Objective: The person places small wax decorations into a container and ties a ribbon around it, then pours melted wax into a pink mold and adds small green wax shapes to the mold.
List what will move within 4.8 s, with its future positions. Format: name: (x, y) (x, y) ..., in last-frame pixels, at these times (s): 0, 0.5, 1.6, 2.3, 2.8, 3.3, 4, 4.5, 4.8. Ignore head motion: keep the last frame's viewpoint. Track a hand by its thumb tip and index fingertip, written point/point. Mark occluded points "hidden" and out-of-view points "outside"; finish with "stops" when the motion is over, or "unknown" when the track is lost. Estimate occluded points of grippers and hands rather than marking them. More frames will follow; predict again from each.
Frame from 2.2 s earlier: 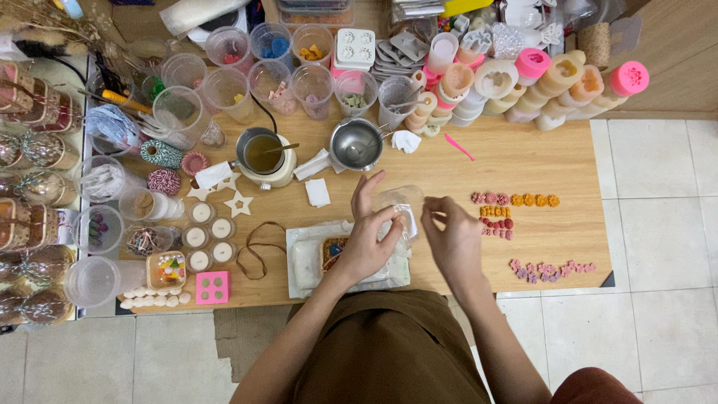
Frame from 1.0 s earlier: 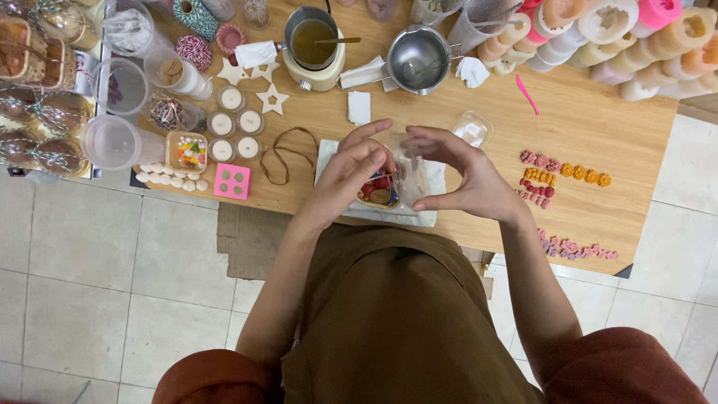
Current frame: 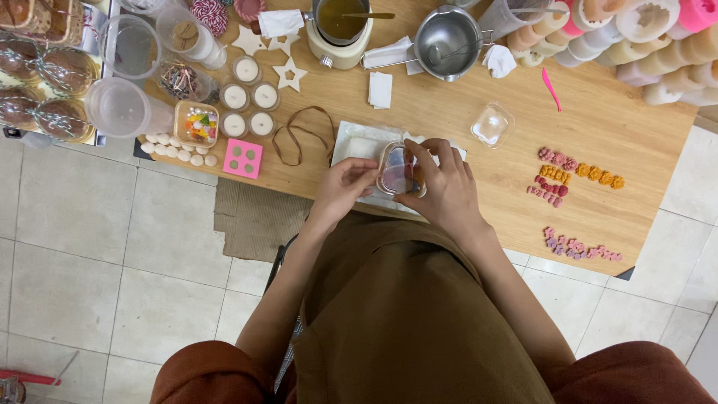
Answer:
left hand: (374, 173)/(376, 167) (377, 181)/(379, 166) (379, 186)/(377, 171) (378, 186)/(373, 172) (375, 190)/(371, 177) (375, 193)/(371, 179) (377, 192)/(371, 179) (378, 188)/(368, 162) (327, 169)/(324, 158)
right hand: (399, 200)/(410, 144) (401, 201)/(409, 144) (402, 200)/(411, 141) (407, 206)/(414, 136) (427, 197)/(422, 181) (425, 192)/(420, 188) (423, 193)/(419, 183) (427, 192)/(431, 174) (448, 183)/(466, 156)

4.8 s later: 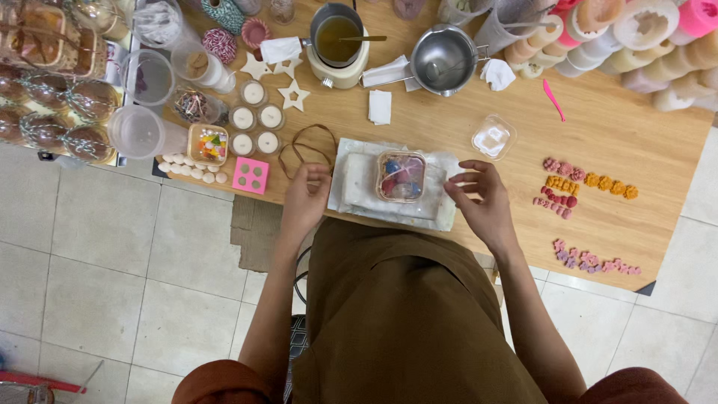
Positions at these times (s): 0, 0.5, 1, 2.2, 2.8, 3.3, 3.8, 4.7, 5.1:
square candle container with colorful wax decorations: (401, 177) (398, 173) (413, 172) (535, 189) (403, 202) (391, 188) (389, 185) (398, 190) (398, 190)
clear square plastic lid: (401, 176) (398, 172) (413, 171) (535, 188) (404, 201) (391, 187) (389, 184) (398, 189) (398, 189)
thin brown ribbon: (306, 148) (305, 149) (314, 161) (447, 203) (383, 175) (356, 184) (346, 180) (432, 190) (429, 190)
left hand: (326, 180)/(323, 170) (311, 176)/(297, 178) (311, 159)/(308, 159) (425, 193)/(421, 190) (372, 186)/(366, 181) (355, 190)/(343, 186) (324, 186)/(314, 196) (327, 177)/(328, 184) (354, 188)/(356, 178)
right hand: (440, 189)/(458, 162) (402, 214)/(393, 142) (417, 201)/(413, 143) (518, 217)/(555, 159) (410, 225)/(408, 170) (395, 217)/(397, 158) (389, 218)/(394, 151) (472, 185)/(472, 192) (451, 183)/(458, 184)

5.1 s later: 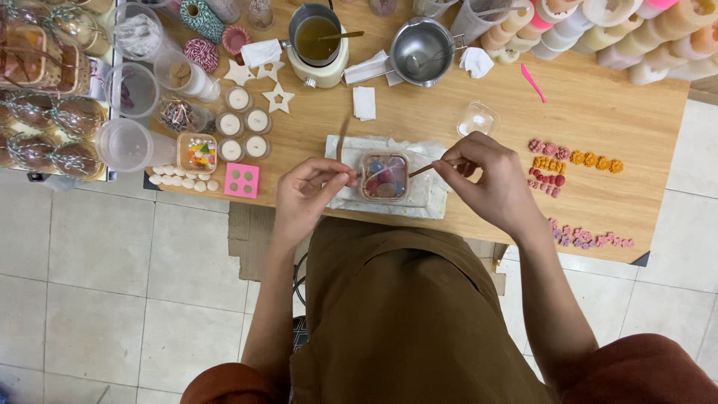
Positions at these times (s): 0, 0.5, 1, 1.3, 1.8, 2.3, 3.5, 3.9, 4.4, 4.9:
thin brown ribbon: (415, 172) (412, 165) (433, 164) (446, 164) (445, 161) (408, 146) (405, 164) (402, 165) (392, 184) (383, 179)
left hand: (344, 178)/(346, 168) (409, 176)/(415, 162) (409, 205)/(414, 145) (402, 201)/(409, 153) (408, 201)/(409, 153) (406, 171)/(407, 153) (396, 156)/(392, 152) (394, 183)/(393, 176) (372, 213)/(365, 213) (360, 213)/(351, 215)
right hand: (438, 165)/(446, 166) (431, 168)/(439, 162) (458, 152)/(464, 153) (489, 153)/(501, 161) (488, 153)/(501, 158) (418, 149)/(426, 146) (426, 178)/(424, 172) (419, 156)/(407, 134) (415, 173)/(411, 172) (415, 125)/(417, 132)

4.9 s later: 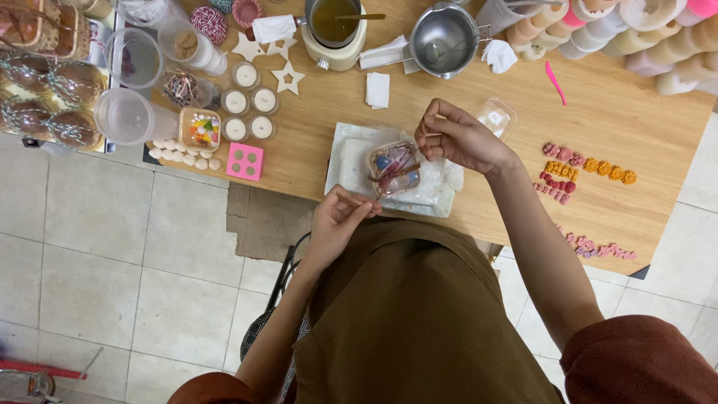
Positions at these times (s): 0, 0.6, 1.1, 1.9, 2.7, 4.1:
thin brown ribbon: (393, 172) (388, 173) (390, 170) (404, 170) (404, 171) (407, 162)
left hand: (366, 204)/(357, 205) (384, 202)/(386, 203) (380, 198)/(388, 201) (380, 186)/(380, 188) (376, 183)/(372, 188) (385, 179)/(378, 178)
right hand: (430, 117)/(432, 125) (405, 162)/(389, 145) (404, 162)/(401, 157) (428, 174)/(431, 174) (427, 166)/(432, 164) (430, 162)/(435, 159)

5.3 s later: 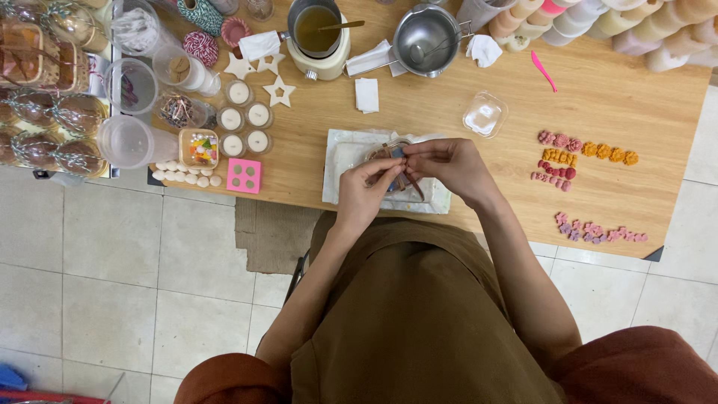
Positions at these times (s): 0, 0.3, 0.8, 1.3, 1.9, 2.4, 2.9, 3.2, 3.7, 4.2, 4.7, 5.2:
left hand: (397, 169)/(400, 160) (395, 166)/(400, 154) (394, 164)/(402, 157) (405, 167)/(406, 163) (405, 165)/(407, 161) (399, 160)/(401, 156) (403, 161)/(401, 160) (404, 161)/(402, 161) (399, 168)/(395, 167) stops
right hand: (414, 162)/(407, 151) (416, 159)/(409, 153) (414, 158)/(412, 151) (415, 159)/(404, 141) (411, 168)/(402, 154) (411, 161)/(409, 158) (415, 160)/(415, 165) (415, 164)/(417, 166) (413, 172)/(409, 159) (403, 172)/(401, 168) (405, 168)/(404, 164) (406, 167)/(407, 166)

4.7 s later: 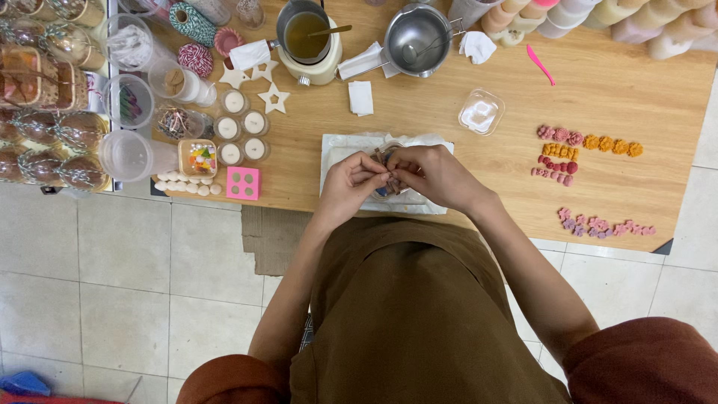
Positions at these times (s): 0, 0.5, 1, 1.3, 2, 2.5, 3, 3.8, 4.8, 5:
square candle container with colorful wax decorations: (387, 171) (387, 171) (387, 171) (387, 171) (387, 171) (387, 173) (384, 179) (398, 166) stops
clear square plastic lid: (387, 169) (387, 169) (387, 169) (387, 169) (387, 169) (387, 172) (385, 178) (400, 164) stops
thin brown ribbon: (390, 172) (388, 170) (391, 168) (390, 169) (387, 174) (388, 171) (388, 177) (400, 164) (404, 166) (404, 168)
left hand: (385, 177)/(380, 174) (383, 177)/(381, 173) (385, 174)/(383, 169) (384, 172)/(384, 168) (373, 185)/(367, 192) (365, 186)/(354, 168) (389, 206)/(373, 160) (417, 192)/(372, 148) (404, 175)/(402, 168) (404, 175)/(402, 168)
right hand: (395, 174)/(395, 170) (397, 173)/(398, 171) (400, 168)/(398, 166) (396, 169)/(389, 160) (411, 167)/(419, 166) (418, 164)/(424, 147) (393, 198)/(401, 191) (414, 180)/(416, 172) (421, 181)/(425, 178) (428, 183)/(430, 180)

